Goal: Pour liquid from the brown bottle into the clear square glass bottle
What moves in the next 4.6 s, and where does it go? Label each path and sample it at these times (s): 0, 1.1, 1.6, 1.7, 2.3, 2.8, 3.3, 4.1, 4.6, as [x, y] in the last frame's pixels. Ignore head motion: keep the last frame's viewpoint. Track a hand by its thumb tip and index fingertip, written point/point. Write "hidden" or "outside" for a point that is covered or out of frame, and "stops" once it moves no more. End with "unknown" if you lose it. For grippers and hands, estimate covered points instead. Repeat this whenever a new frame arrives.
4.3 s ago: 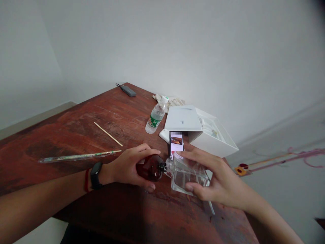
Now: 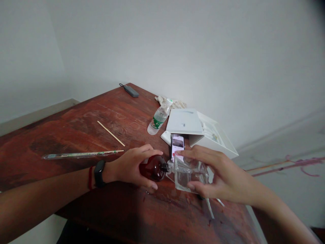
brown round bottle: [153, 168] [153, 168] [153, 166] [153, 166] [152, 162] [152, 159] [152, 157] [151, 156] [147, 155]
clear square glass bottle: [190, 174] [190, 173] [189, 174] [189, 175] [178, 170] [177, 171] [174, 176] stops
left hand: [156, 194]/[163, 156] [156, 193]/[163, 156] [158, 191]/[162, 155] [158, 191]/[162, 155] [155, 183]/[161, 151] [156, 178]/[157, 147] [154, 173]/[155, 144] [155, 170]/[155, 144] [152, 159]/[152, 139]
right hand: [187, 183]/[175, 157] [187, 182]/[175, 157] [186, 181]/[178, 155] [185, 182]/[180, 155] [175, 181]/[182, 152] [171, 185]/[180, 160] [166, 192]/[177, 166] stops

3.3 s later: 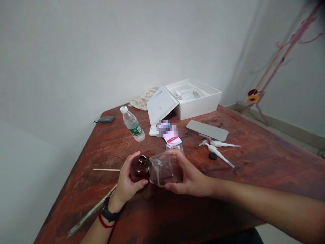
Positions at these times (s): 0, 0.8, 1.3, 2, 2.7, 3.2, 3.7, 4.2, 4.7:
left hand: [147, 181]/[139, 153] [147, 178]/[140, 153] [140, 171]/[136, 151] stops

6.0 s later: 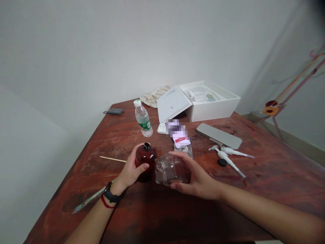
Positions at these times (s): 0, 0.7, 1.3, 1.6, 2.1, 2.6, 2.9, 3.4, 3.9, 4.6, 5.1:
brown round bottle: [145, 161] [145, 160] [144, 160] [144, 160] [146, 160] [148, 163] [150, 167] [151, 166] [149, 164] stops
clear square glass bottle: [172, 169] [170, 171] [170, 170] [170, 170] [175, 166] [179, 153] [178, 157] [178, 159] [173, 154] [170, 147] [168, 147]
left hand: [149, 164]/[145, 145] [148, 166]/[148, 145] [148, 167]/[149, 146] [148, 167]/[149, 147] [151, 168]/[149, 146] [157, 179]/[151, 149] [160, 187]/[155, 154] [161, 188]/[155, 152] [160, 182]/[154, 151] [158, 178]/[153, 150] [156, 175]/[151, 148]
right hand: [172, 186]/[169, 155] [171, 189]/[169, 156] [173, 187]/[172, 155] [173, 187]/[171, 154] [176, 180]/[179, 149] [180, 163]/[182, 140] [181, 165]/[177, 144] [183, 169]/[175, 146] [177, 162]/[164, 143] [171, 153]/[158, 140] [169, 152]/[166, 136]

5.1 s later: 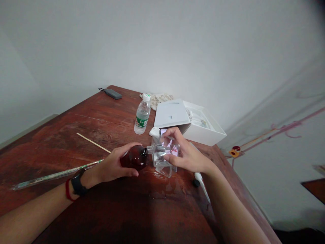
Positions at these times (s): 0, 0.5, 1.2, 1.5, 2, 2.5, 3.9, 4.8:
brown round bottle: [134, 159] [133, 156] [131, 151] [133, 152] [132, 153] [132, 153] [134, 156] [133, 156]
clear square glass bottle: [164, 152] [162, 151] [158, 147] [159, 146] [160, 144] [159, 143] [162, 144] [162, 143]
left hand: [140, 175]/[143, 146] [137, 171]/[139, 145] [136, 166]/[137, 141] [138, 166]/[138, 141] [137, 166]/[137, 140] [136, 166]/[137, 141] [137, 171]/[139, 142] [137, 172]/[138, 142]
right hand: [163, 157]/[165, 140] [160, 156]/[164, 142] [157, 150]/[156, 136] [159, 147]/[157, 134] [158, 147]/[160, 130] [157, 147]/[160, 126] [158, 148]/[157, 119] [157, 148]/[156, 119]

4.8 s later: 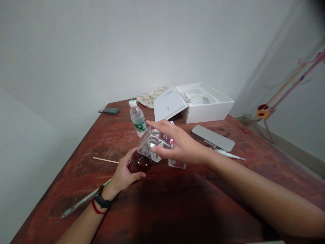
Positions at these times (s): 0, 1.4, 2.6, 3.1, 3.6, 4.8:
clear square glass bottle: [154, 143] [153, 144] [151, 150] [147, 151] [143, 150] [134, 152]
left hand: [146, 176]/[141, 147] [147, 177]/[143, 148] [152, 185]/[146, 152] [152, 184]/[146, 153] [151, 183]/[144, 152] [152, 183]/[144, 155]
right hand: [151, 150]/[141, 123] [150, 150]/[140, 124] [154, 155]/[138, 129] [152, 156]/[132, 131] [148, 156]/[125, 132] [141, 159]/[113, 140]

